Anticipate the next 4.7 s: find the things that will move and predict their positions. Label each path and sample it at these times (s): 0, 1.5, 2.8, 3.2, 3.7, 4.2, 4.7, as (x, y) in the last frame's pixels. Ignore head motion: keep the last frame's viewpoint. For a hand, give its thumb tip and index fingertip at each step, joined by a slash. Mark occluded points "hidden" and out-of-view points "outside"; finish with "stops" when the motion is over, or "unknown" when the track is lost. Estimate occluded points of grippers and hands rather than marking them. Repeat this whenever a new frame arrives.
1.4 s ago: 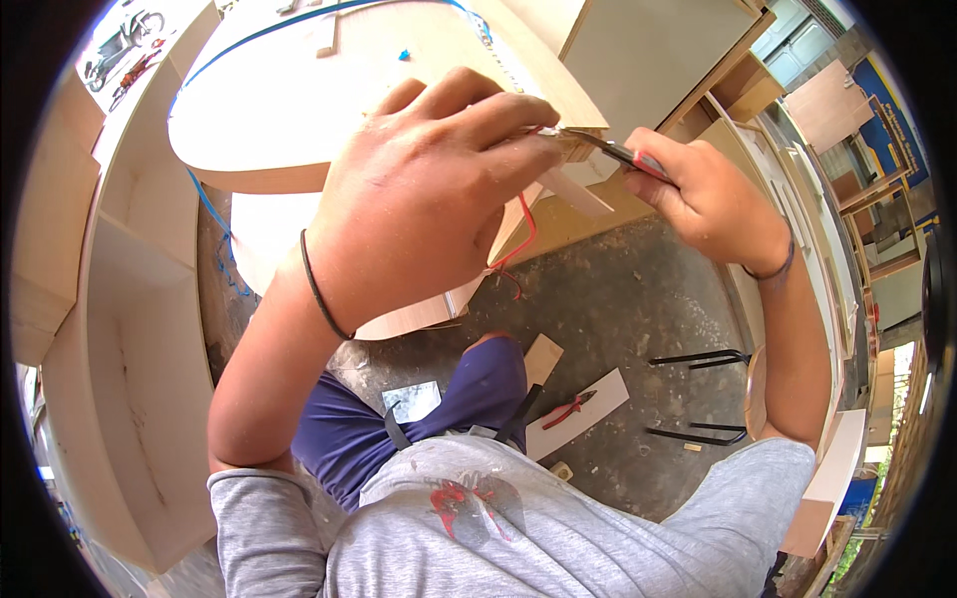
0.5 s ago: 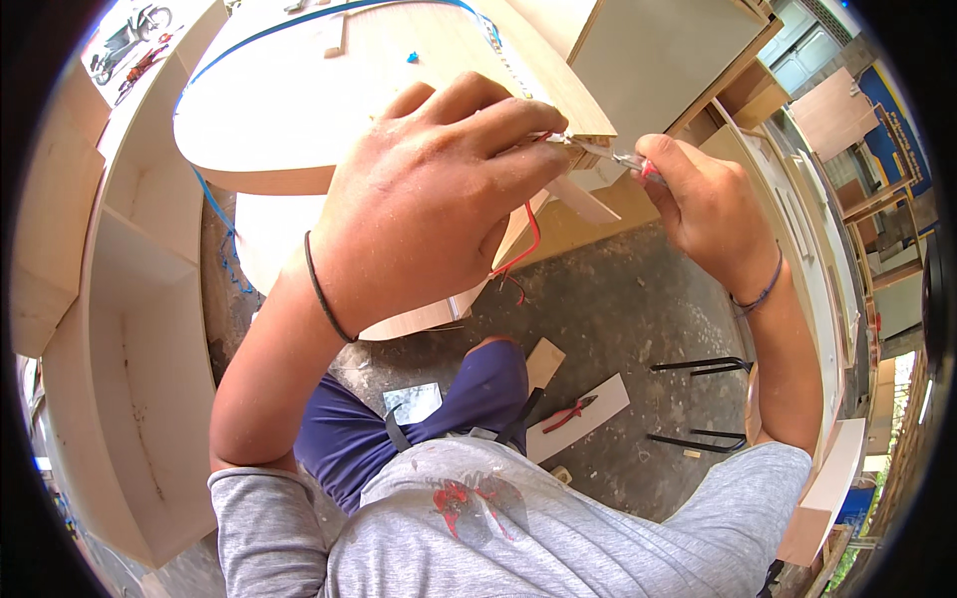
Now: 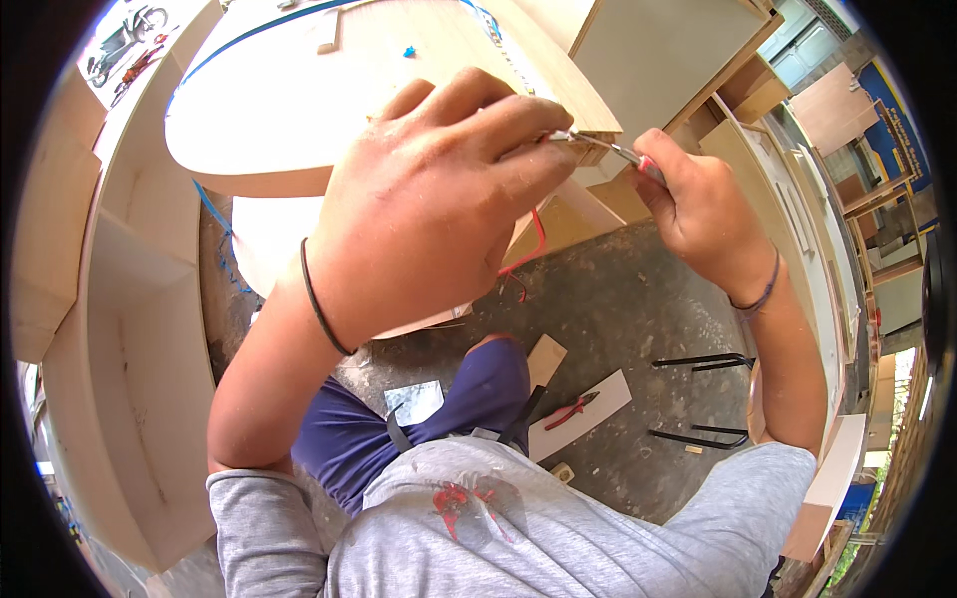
red utility knife: (644, 164) (648, 147) (620, 152) (614, 150) (622, 150) (636, 162) (634, 177)
wood-grain edge banding strip: (589, 208) (582, 190) (573, 184) (568, 182) (569, 181) (580, 190) (574, 184)
left hand: (481, 183)/(551, 162) (496, 192)/(558, 137) (460, 169)/(539, 137) (457, 171)/(534, 135) (456, 173)/(536, 133) (473, 178)/(547, 141) (460, 177)/(541, 133)
right hand: (638, 175)/(646, 165) (644, 160)/(646, 138) (637, 159)/(632, 141) (614, 160)/(616, 143) (622, 160)/(628, 143) (633, 164)/(639, 151) (632, 212)/(641, 201)

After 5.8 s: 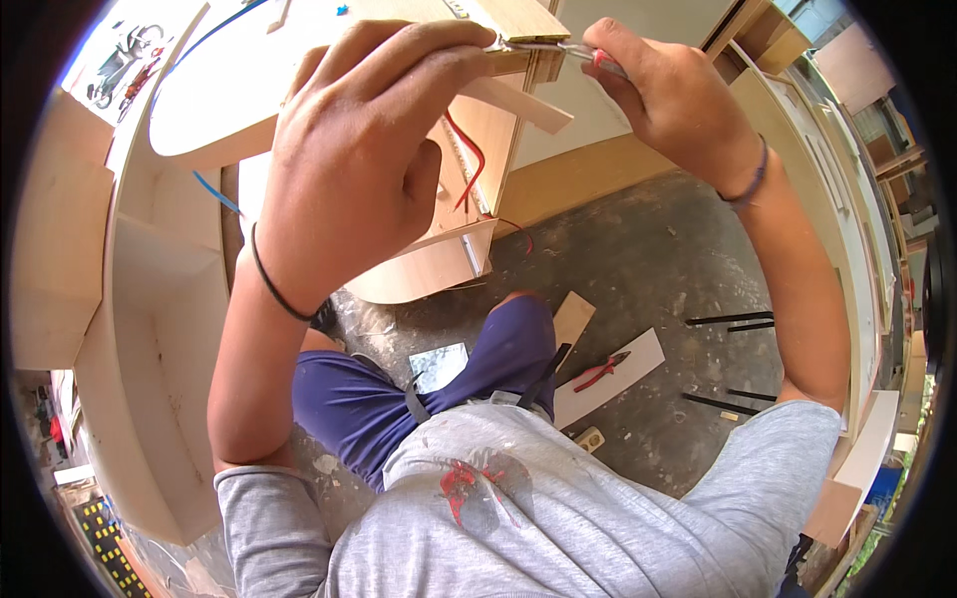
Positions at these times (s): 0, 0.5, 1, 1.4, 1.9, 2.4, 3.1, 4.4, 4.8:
red utility knife: (601, 60) (623, 60) (620, 69) (625, 63) (609, 64) (596, 69) (625, 80) (614, 74) (621, 70)
left hand: (388, 129)/(478, 61) (410, 128)/(483, 59) (410, 125)/(501, 56) (398, 131)/(495, 61) (407, 123)/(488, 54) (406, 120)/(485, 57) (416, 119)/(493, 53) (403, 114)/(487, 57) (400, 117)/(480, 60)
right hand: (601, 71)/(594, 45) (612, 71)/(614, 49) (611, 87)/(627, 78) (614, 72)/(621, 54) (608, 100)/(625, 93) (620, 81)/(626, 72) (616, 95)/(622, 73) (627, 81)/(624, 53) (628, 78)/(623, 46)

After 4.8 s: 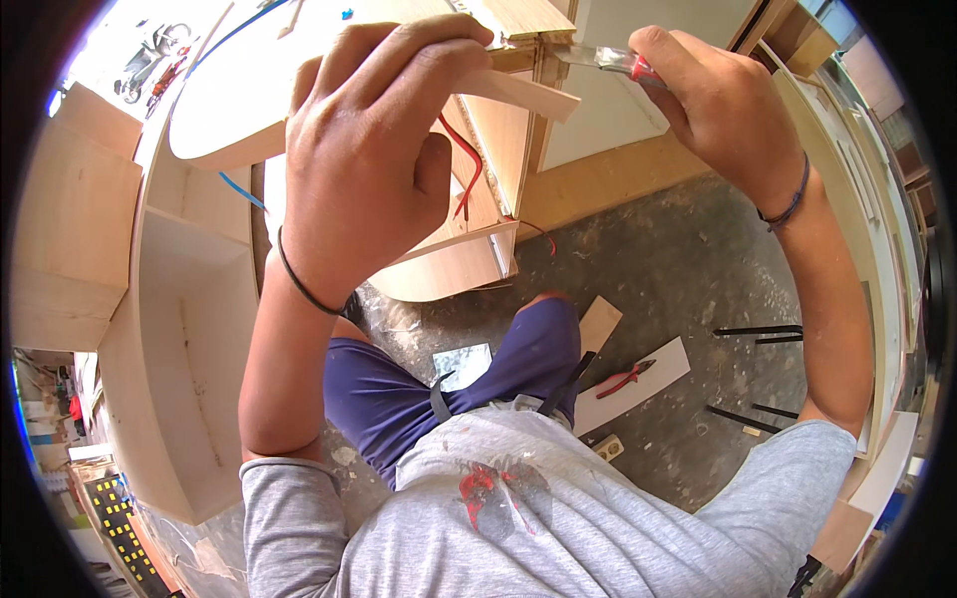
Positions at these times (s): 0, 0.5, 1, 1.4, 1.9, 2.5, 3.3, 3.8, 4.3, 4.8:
red utility knife: (637, 67) (623, 45) (637, 36) (622, 33) (618, 31) (672, 57) (659, 19) (658, 11) outside outside
red and black wire: (477, 161) (477, 161) (477, 161) (477, 161) (477, 161) (477, 161) (547, 50) (567, 51) stops
wood-grain edge banding strip: (531, 96) (521, 103) (522, 97) (536, 97) (537, 102) (532, 93) (506, 68) (519, 71) (523, 96) (530, 95)
left hand: (400, 124)/(479, 62) (413, 127)/(474, 65) (407, 129)/(474, 63) (414, 129)/(478, 65) (415, 133)/(484, 65) (415, 130)/(484, 59) (438, 69)/(472, 28) (440, 90)/(492, 45) (428, 113)/(489, 68) (419, 115)/(485, 73)
right hand: (645, 76)/(637, 42) (633, 53)/(627, 34) (633, 58)/(641, 44) (646, 61)/(650, 42) (628, 64)/(645, 56) (644, 76)/(659, 72) (576, 70)/(580, 68) (601, 54)/(607, 64) (602, 44)/(612, 66) (589, 34)/(596, 46)

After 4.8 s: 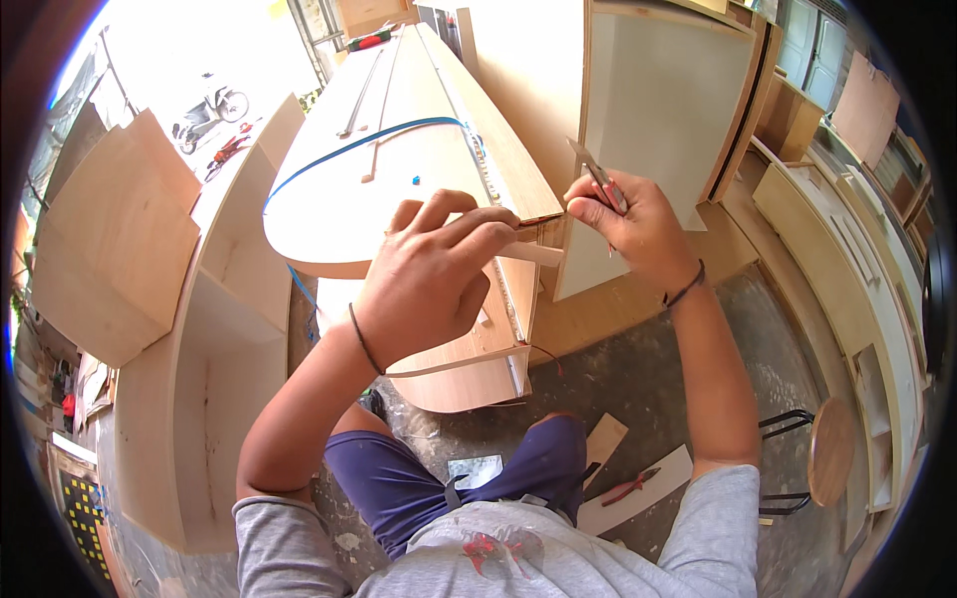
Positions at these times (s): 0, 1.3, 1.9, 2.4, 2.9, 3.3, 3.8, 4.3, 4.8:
red utility knife: (609, 191) (661, 235) (547, 414) (547, 414) (547, 414) (547, 414) (547, 414) hidden hidden
LED strip with blue backing: (359, 142) (359, 142) (359, 142) (359, 142) (359, 142) (359, 142) (359, 142) (359, 142) (299, 189)
red and black wire: (556, 217) (595, 222) (595, 222) (595, 222) hidden hidden hidden hidden hidden
wood-grain edge banding strip: (534, 254) (534, 229) (541, 222) (630, 243) (512, 215) (569, 267) (434, 316) stops
left hand: (462, 267)/(505, 242) (525, 227)/(529, 210) (532, 233)/(541, 204) (548, 218)/(546, 205) (428, 209)/(426, 185) (450, 236)/(444, 209) (299, 361)/(301, 327) (212, 490)/(222, 484) (128, 453)/(140, 456)
right hand: (576, 203)/(582, 210) (646, 214)/(635, 225) (620, 348)/(626, 344) (658, 282)/(662, 263) (567, 216)/(570, 203) (500, 157)/(526, 142) (500, 205)/(520, 173) (307, 311)/(313, 335) (311, 210)/(316, 230)

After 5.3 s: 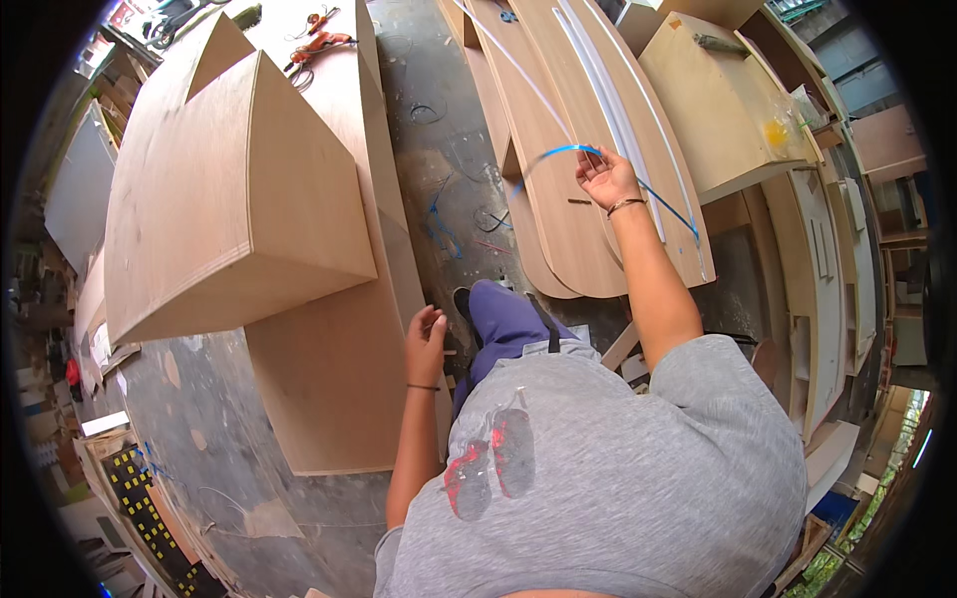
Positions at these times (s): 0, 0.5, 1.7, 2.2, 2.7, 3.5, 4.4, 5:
LED strip with blue backing: (583, 148) (609, 134) (645, 105) (579, 144) (623, 106) (693, 94) (684, 102) (662, 131)
left hand: (441, 318)/(433, 306) (547, 158)/(547, 119) (558, 54)/(559, 50) (536, 30)/(539, 29) (564, 29)/(562, 27) (670, 8)/(666, 9) (655, 8)/(647, 6) (559, 34)/(557, 36)
right hand: (600, 147)/(594, 147) (615, 141)/(606, 138) (645, 243)/(646, 249) (688, 249)/(688, 260) (670, 254)/(674, 266) (685, 249)/(684, 249) (679, 207)/(678, 205) (669, 220)/(659, 221)

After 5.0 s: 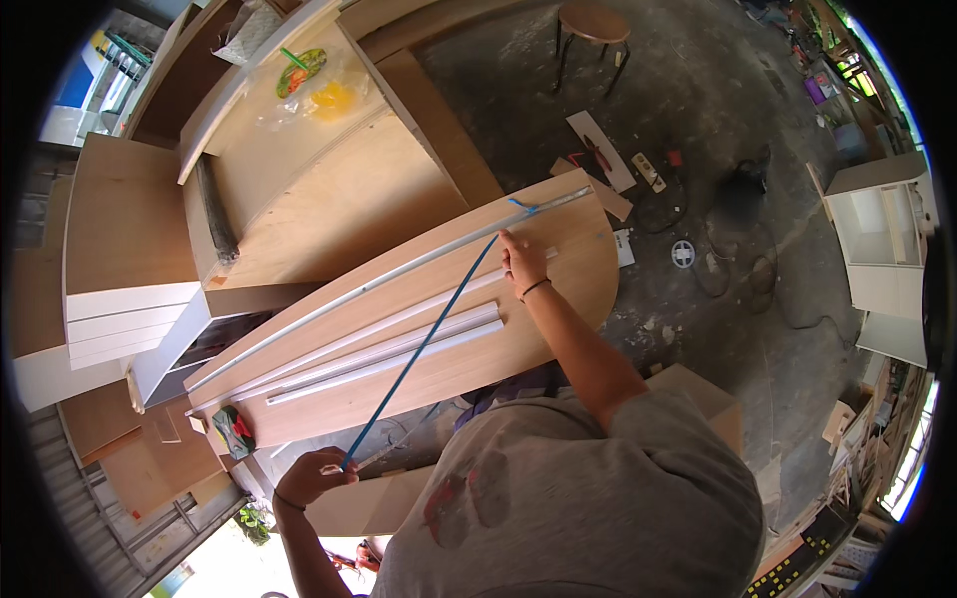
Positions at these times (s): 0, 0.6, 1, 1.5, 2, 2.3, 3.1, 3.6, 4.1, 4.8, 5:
LED strip with blue backing: (428, 339) (460, 330) (482, 318) (483, 313) (490, 307) (473, 312) (458, 313) (395, 333) (508, 224) (457, 323) (458, 330)
left hand: (353, 478)/(351, 472) (403, 381)/(404, 368) (503, 212)/(507, 189) (517, 215)/(516, 217) (500, 239)/(498, 244) (479, 257)/(474, 266) (465, 267)/(459, 278) (398, 305)/(394, 315) (509, 220)/(503, 219) (480, 232)/(471, 234) (483, 235)/(474, 236)
right hand: (500, 232)/(506, 248) (530, 222)/(523, 226) (517, 240)/(512, 245) (507, 247)/(505, 251) (520, 220)/(521, 230) (516, 221)/(516, 229) (519, 221)/(517, 225) (519, 220)/(517, 224) (519, 216)/(518, 222) (568, 215)/(563, 202) (546, 229)/(533, 215)

